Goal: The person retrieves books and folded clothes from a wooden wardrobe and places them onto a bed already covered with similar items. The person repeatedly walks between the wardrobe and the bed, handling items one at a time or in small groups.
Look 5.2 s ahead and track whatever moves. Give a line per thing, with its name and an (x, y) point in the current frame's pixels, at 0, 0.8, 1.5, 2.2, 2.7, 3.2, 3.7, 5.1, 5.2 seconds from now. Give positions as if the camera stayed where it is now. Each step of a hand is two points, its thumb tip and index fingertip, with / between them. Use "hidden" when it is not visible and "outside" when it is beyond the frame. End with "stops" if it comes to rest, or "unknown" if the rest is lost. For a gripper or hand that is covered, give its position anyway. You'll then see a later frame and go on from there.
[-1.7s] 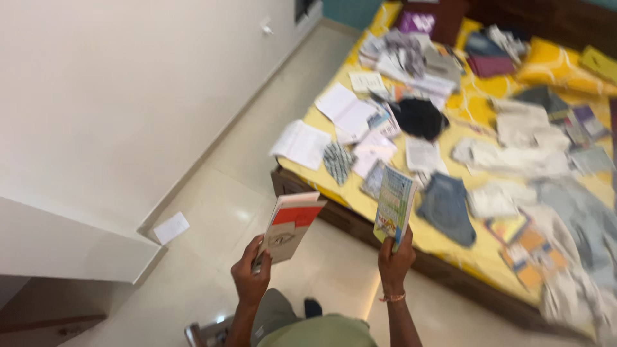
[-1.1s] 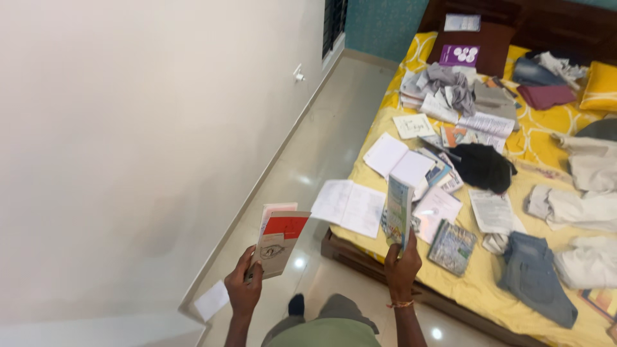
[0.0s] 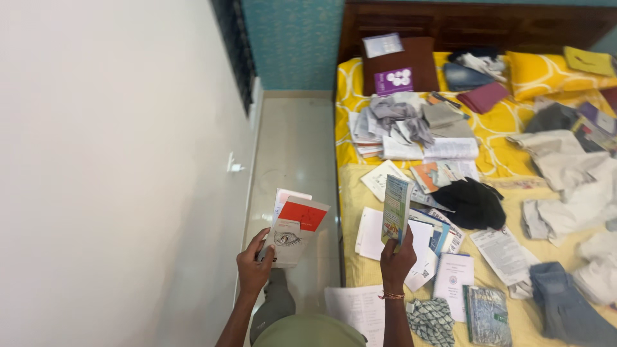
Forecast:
red and grey notebook: (292, 229) (362, 145) (385, 171) (371, 177) stops
green and yellow paperback book: (395, 209) (415, 180) (405, 204) (392, 197) stops
left hand: (272, 246)/(267, 228) (346, 135)/(352, 126) (377, 163)/(384, 157) (361, 158)/(363, 158) (341, 136)/(350, 139) (318, 165)/(331, 160) (292, 238)/(307, 223) outside outside
right hand: (396, 238)/(406, 221) (405, 181)/(419, 172) (399, 195)/(411, 190) (385, 178)/(400, 182) (406, 186)/(410, 187) (425, 214)/(427, 206) (450, 327)/(448, 306) outside outside

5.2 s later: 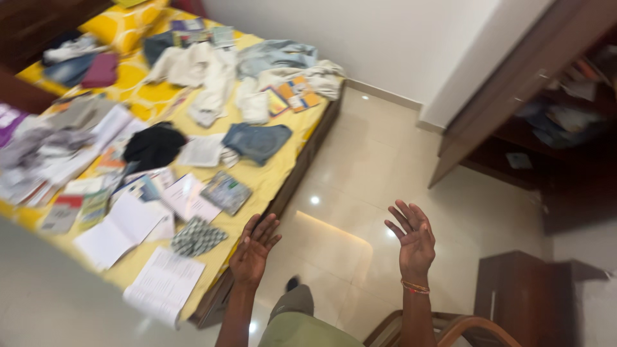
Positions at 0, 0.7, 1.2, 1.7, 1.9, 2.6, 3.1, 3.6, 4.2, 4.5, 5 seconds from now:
grey-brown garment: hidden outside outside outside outside outside outside (615, 82) outside outside outside
left hand: (247, 238)/(258, 214) (394, 117)/(405, 111) (498, 105)/(505, 104) (589, 93)/(591, 95) (603, 81)/(604, 83) outside outside outside outside outside outside
right hand: (426, 224)/(411, 205) (551, 179)/(541, 167) outside outside outside outside (615, 91)/outside outside outside outside outside

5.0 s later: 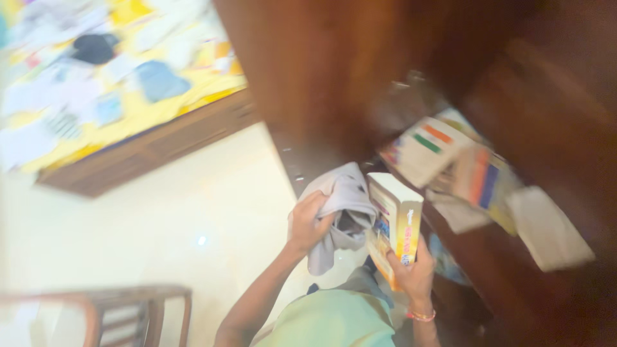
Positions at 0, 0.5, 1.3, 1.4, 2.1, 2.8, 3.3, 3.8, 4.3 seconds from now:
thick orange book: (394, 227) (246, 207) (198, 123) (200, 107) (238, 35) outside outside outside outside
grey-brown garment: (337, 214) (195, 234) (159, 136) (155, 113) (197, 24) outside outside outside outside
left hand: (334, 212)/(330, 202) (185, 221)/(179, 219) (142, 121)/(138, 123) (142, 98)/(138, 99) (194, 5)/(189, 9) outside outside outside outside
right hand: (390, 250)/(407, 230) (252, 227)/(252, 208) (201, 132)/(204, 117) (201, 118)/(207, 103) (237, 43)/(245, 33) outside outside outside outside

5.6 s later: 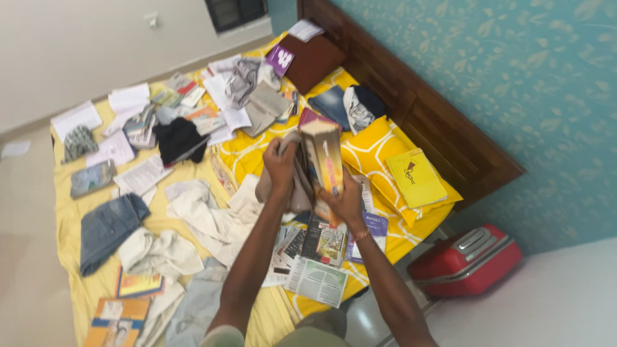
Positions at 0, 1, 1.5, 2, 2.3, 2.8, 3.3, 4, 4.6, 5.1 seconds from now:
thick orange book: (324, 169) (324, 103) (320, 140) (330, 152) (339, 159) stops
grey-brown garment: (287, 178) (282, 132) (284, 146) (289, 149) (291, 154) stops
left hand: (293, 140)/(289, 149) (280, 105)/(279, 103) (309, 144)/(302, 139) (315, 153)/(313, 149) (320, 162)/(318, 159) (315, 184)/(317, 175) (279, 257)/(286, 236) (210, 292)/(232, 267) outside/(154, 329) outside
right hand: (319, 189)/(328, 167) (322, 109)/(327, 96) (316, 143)/(319, 132) (326, 150)/(333, 135) (352, 146)/(356, 138) (393, 161)/(388, 159) (404, 229)/(395, 217) (354, 323)/(352, 298) outside outside

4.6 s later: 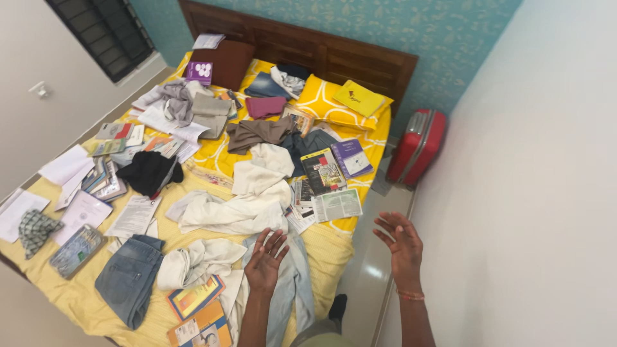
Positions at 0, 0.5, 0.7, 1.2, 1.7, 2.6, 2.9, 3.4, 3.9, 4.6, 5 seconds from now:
left hand: (262, 249)/(268, 230) (221, 346)/(237, 318) outside/(225, 340) outside outside outside outside outside outside outside unknown
right hand: (399, 227)/(393, 214) outside outside outside outside outside outside outside unknown

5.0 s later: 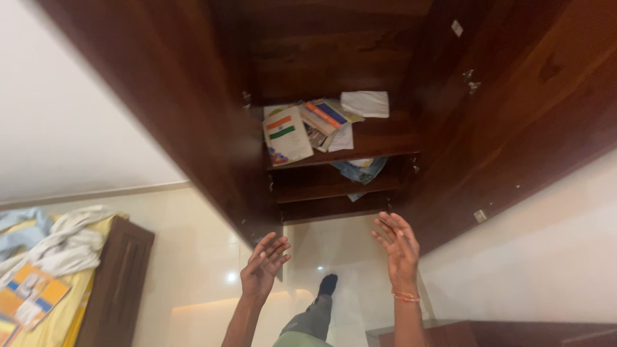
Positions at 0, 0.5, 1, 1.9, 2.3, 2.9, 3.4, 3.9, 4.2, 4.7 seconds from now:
folded white cloth: (365, 103) (365, 103) (365, 103) (364, 99) (361, 96) (341, 117) (318, 192) (276, 292) outside (112, 332)
thin green, blue and yellow booklet: (345, 111) (345, 111) (345, 111) (346, 108) (340, 110) (309, 150) (313, 266) outside outside outside
left hand: (263, 253)/(274, 234) (310, 159)/(317, 149) (333, 124)/(332, 118) (353, 107)/(341, 103) (340, 114)/(333, 103) (321, 162)/(308, 153) (339, 274)/(322, 278) outside outside outside
right hand: (400, 231)/(392, 215) (394, 147)/(392, 138) (380, 119)/(381, 107) (372, 88)/(372, 92) (369, 86)/(371, 79) (352, 101)/(352, 95) (328, 177)/(324, 170) (274, 284)/(265, 276) (199, 340)/(193, 333) (87, 325)/(86, 315)

